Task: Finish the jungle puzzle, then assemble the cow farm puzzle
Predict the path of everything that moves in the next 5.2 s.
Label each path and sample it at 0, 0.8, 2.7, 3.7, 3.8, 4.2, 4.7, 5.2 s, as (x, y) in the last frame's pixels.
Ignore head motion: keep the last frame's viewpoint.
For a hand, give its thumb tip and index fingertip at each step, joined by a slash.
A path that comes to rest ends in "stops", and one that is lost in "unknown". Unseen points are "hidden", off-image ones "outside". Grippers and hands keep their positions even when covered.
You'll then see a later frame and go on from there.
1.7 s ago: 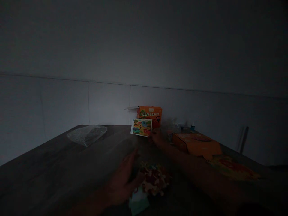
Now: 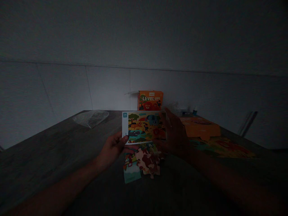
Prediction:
illustrated puzzle reference booklet: (144, 127) (144, 129) (140, 134) (154, 130) (155, 129) (155, 135) (153, 135) (151, 131)
left hand: (132, 137)/(136, 135) (125, 130)/(136, 134) (135, 143)/(136, 143) (131, 143)/(141, 135) (134, 148)/(145, 137) (138, 157)/(144, 138) (139, 160)/(143, 137) (126, 137)/(133, 135)
right hand: (154, 137)/(161, 113) (152, 146)/(156, 118) (157, 126)/(147, 133) unknown

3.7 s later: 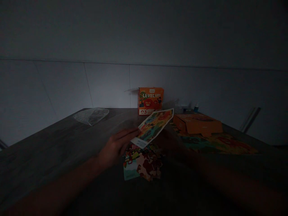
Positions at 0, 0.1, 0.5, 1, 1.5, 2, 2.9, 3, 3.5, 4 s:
illustrated puzzle reference booklet: (154, 127) (156, 126) (155, 132) (153, 132) (151, 128) (133, 123) (138, 128) (137, 127) (138, 124) (135, 113)
left hand: (131, 140)/(141, 133) (134, 145)/(145, 134) (138, 154)/(144, 135) (139, 157)/(143, 134) (126, 134)/(132, 132) (119, 125)/(120, 131) (122, 128)/(123, 133) (122, 126)/(122, 133) (118, 134)/(117, 123) (120, 123)/(124, 123)

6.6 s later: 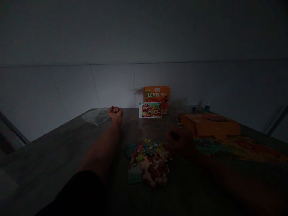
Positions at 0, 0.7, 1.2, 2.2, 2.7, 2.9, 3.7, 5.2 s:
pile of cow farm puzzle pieces: (148, 161) (148, 161) (148, 161) (152, 163) (151, 156) (150, 150) (146, 148) (148, 151)
right hand: (167, 134)/(172, 141) (164, 141)/(168, 146) (165, 141)/(167, 146) (155, 176)/(151, 143) (151, 167)/(149, 141) (149, 160)/(148, 139) (150, 158)/(147, 140) (154, 149)/(150, 145)

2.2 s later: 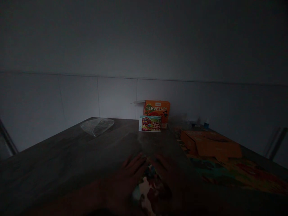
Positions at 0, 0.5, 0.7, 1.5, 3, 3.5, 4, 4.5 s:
pile of cow farm puzzle pieces: (150, 186) (149, 177) (149, 169) (145, 167) (147, 171) (149, 171) stops
left hand: outside/(150, 162) (146, 196)/(151, 170) (146, 187)/(150, 166) (141, 160)/(142, 161) (145, 175)/(145, 170) (141, 176)/(146, 162) (144, 202)/(152, 184) (140, 180)/(144, 168)
right hand: (154, 204)/(150, 161) (149, 191)/(148, 159) (148, 182)/(147, 157) (148, 180)/(146, 158) (154, 169)/(150, 164) (154, 161)/(157, 160) (158, 160)/(154, 156) (159, 158)/(157, 155)

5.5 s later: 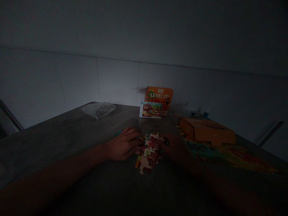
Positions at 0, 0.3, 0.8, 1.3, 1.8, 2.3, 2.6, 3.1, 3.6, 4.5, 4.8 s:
pile of cow farm puzzle pieces: (148, 150) (147, 148) (146, 145) (141, 144) (140, 145) (142, 151) (141, 151) (143, 149) (143, 148) (145, 143) (145, 142)
left hand: (140, 150)/(145, 145) (143, 175)/(153, 161) (135, 159)/(146, 149) (127, 130)/(131, 127) (126, 133)/(129, 134) (137, 151)/(140, 136) (136, 155)/(142, 137) (135, 158)/(145, 143) (132, 148)/(139, 143) (134, 155)/(142, 140) (133, 155)/(139, 142)
right hand: (157, 140)/(159, 141) (157, 141)/(156, 141) (159, 140)/(159, 144) (159, 144)/(158, 148) (154, 150)/(151, 142) (146, 168)/(142, 146) (148, 160)/(146, 143) (156, 148)/(157, 135) (146, 177)/(136, 159) (150, 162)/(142, 154) (154, 152)/(150, 146)

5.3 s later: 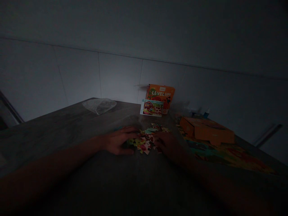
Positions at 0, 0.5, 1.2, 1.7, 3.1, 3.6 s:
left hand: (133, 153)/(143, 139) (138, 152)/(144, 139) (136, 145)/(138, 130) (134, 142)/(138, 130) (129, 133)/(132, 124) (122, 137)/(138, 139)
right hand: (156, 141)/(152, 136) (148, 150)/(147, 141) (151, 146)/(147, 146) (146, 179)/(147, 181) (156, 149)/(156, 151) (156, 153)/(154, 155)

